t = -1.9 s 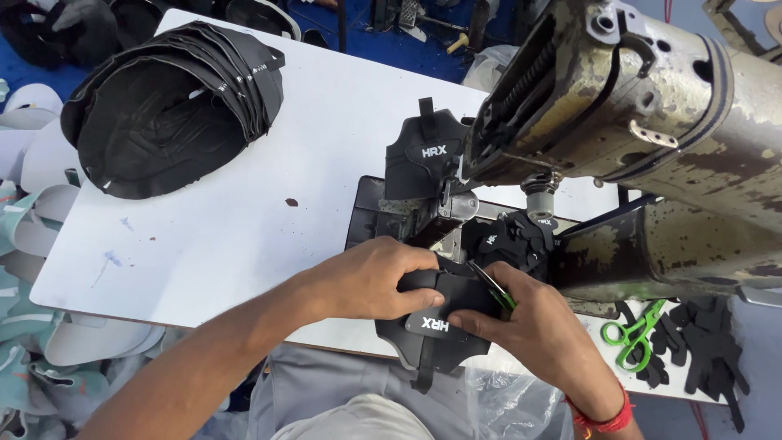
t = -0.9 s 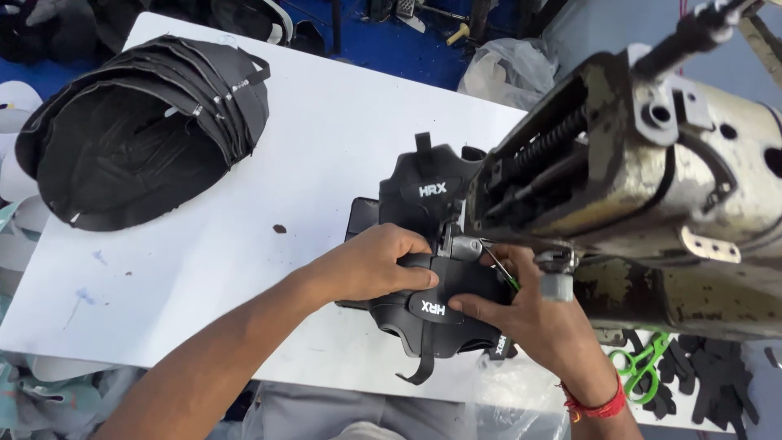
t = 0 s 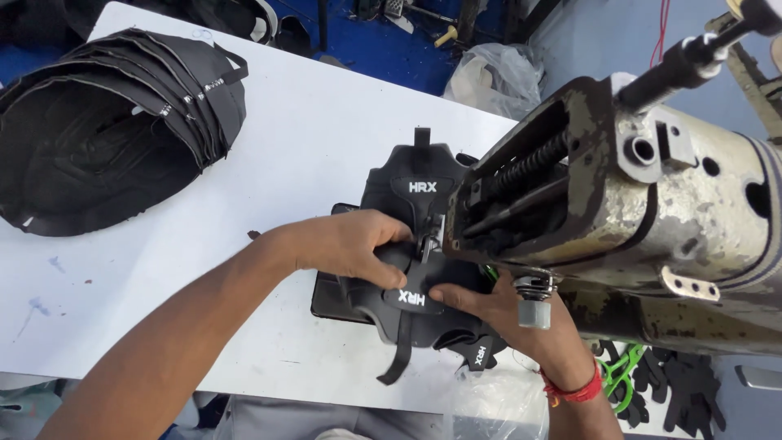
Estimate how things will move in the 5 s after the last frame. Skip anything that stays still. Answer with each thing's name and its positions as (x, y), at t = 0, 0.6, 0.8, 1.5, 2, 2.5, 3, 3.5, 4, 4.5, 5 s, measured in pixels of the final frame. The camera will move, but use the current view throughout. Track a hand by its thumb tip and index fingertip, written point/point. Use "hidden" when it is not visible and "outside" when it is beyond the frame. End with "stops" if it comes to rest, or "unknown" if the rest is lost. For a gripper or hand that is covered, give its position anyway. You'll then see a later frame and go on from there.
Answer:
black HRX shoe upper: (413, 299) (417, 289) (415, 282) (418, 275) (412, 263) (410, 250) (410, 257) (413, 259) (397, 301) (386, 293) (361, 319)
black HRX shoe upper: (415, 187) (415, 187) (415, 187) (415, 187) (415, 187) (415, 187) (415, 187) (415, 187) (415, 187) (340, 196) (342, 169)
green-handled thread snips: (492, 274) (494, 275) (494, 275) (495, 276) (481, 278) (493, 287) (506, 296) (504, 290) (486, 310) (458, 340) (479, 328)
left hand: (397, 286)/(409, 268) (407, 261)/(405, 233) (387, 275)/(373, 225) (407, 272)/(383, 214) (411, 253)/(417, 202) (416, 258)/(393, 218) (415, 269)/(387, 230) (409, 283)/(385, 236) (356, 271)/(343, 255) (330, 216)/(312, 206) (326, 240)/(323, 228)
right hand: (435, 302)/(455, 254) (471, 286)/(454, 266) (474, 283)/(450, 267) (467, 291)/(450, 264) (453, 265)/(463, 250) (481, 274)/(476, 254) (463, 281)/(466, 270) (467, 273)/(466, 268) (528, 294)/(499, 293) (413, 327)/(444, 301) (365, 239)/(400, 247)

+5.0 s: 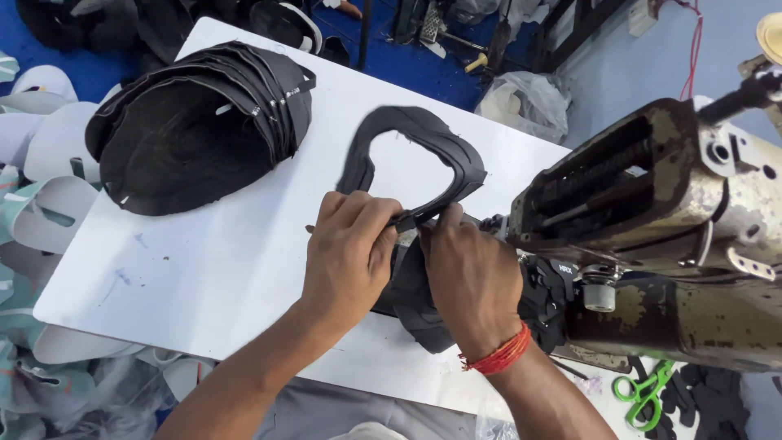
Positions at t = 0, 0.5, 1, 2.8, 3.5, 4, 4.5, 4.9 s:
black HRX shoe upper: (418, 299) (418, 299) (446, 287) (458, 267) (470, 275) (496, 297) (478, 317) (495, 320)
black HRX shoe upper: (413, 165) (432, 167) (492, 106) hidden hidden hidden hidden hidden
green-handled thread snips: (523, 313) (535, 309) (544, 306) hidden hidden (542, 343) (541, 286) (486, 318)
left hand: (395, 225)/(396, 213) (375, 194)/(376, 181) (441, 298)/(459, 245) (482, 301)/(458, 223) (472, 319)/(470, 247) (454, 312)/(484, 281) (475, 256)/(493, 248) (469, 272)/(500, 262)
right hand: (423, 229)/(453, 239) (423, 228)/(452, 237) (528, 312)/(517, 294) unknown

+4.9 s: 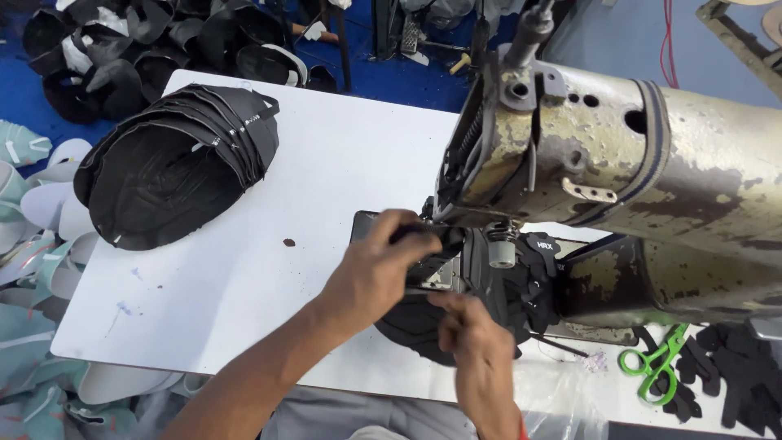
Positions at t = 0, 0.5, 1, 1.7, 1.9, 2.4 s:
black HRX shoe upper: (437, 291) (435, 276) (440, 273) (425, 263) (415, 257) (410, 262)
green-handled thread snips: (434, 292) (468, 303) (492, 329) (493, 276) (488, 259) (478, 253)
left hand: (410, 250)/(434, 235) (421, 266)/(449, 248) (389, 289)/(386, 303) (427, 280)/(427, 253) (415, 254)/(419, 238) (408, 258)/(414, 250)
right hand: (469, 310)/(441, 300) (492, 303)/(453, 293) (505, 301)/(471, 299) (458, 263)/(473, 237) (457, 247)/(458, 236) (443, 241)/(444, 250)

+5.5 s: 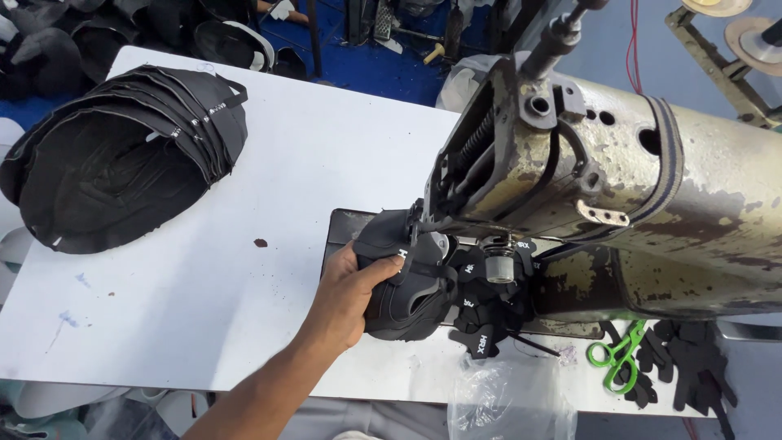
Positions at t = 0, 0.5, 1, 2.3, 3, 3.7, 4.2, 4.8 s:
black HRX shoe upper: (406, 275) (407, 276) (400, 284) (386, 285) (392, 284) (386, 287) (388, 283) (392, 280)
green-handled thread snips: hidden hidden hidden (455, 280) (468, 280) (442, 287) (443, 270) hidden
left hand: (397, 261)/(402, 242) (401, 261)/(406, 244) (371, 299)/(361, 243) (381, 263)/(375, 262) (386, 271)/(374, 258) (386, 265)/(379, 260) (383, 259)/(379, 258) (385, 267)/(379, 257)

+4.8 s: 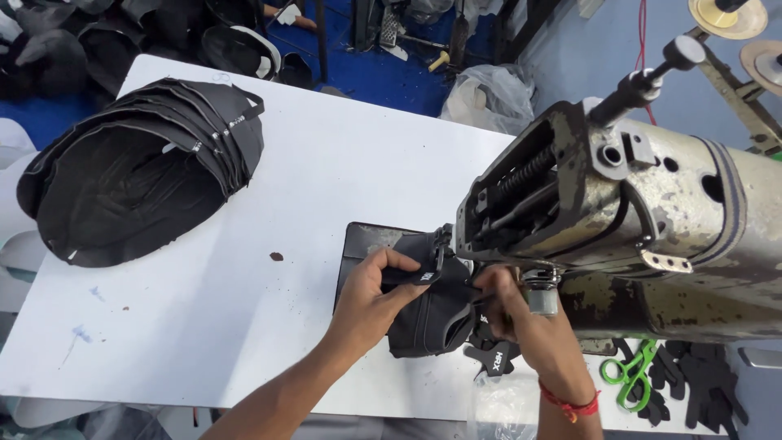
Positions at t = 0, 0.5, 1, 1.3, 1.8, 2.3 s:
right hand: (494, 279)/(478, 288) (490, 271)/(483, 296) (462, 290)/(459, 283) (456, 293)/(451, 289) (447, 294)/(452, 287) (473, 293)/(465, 284)

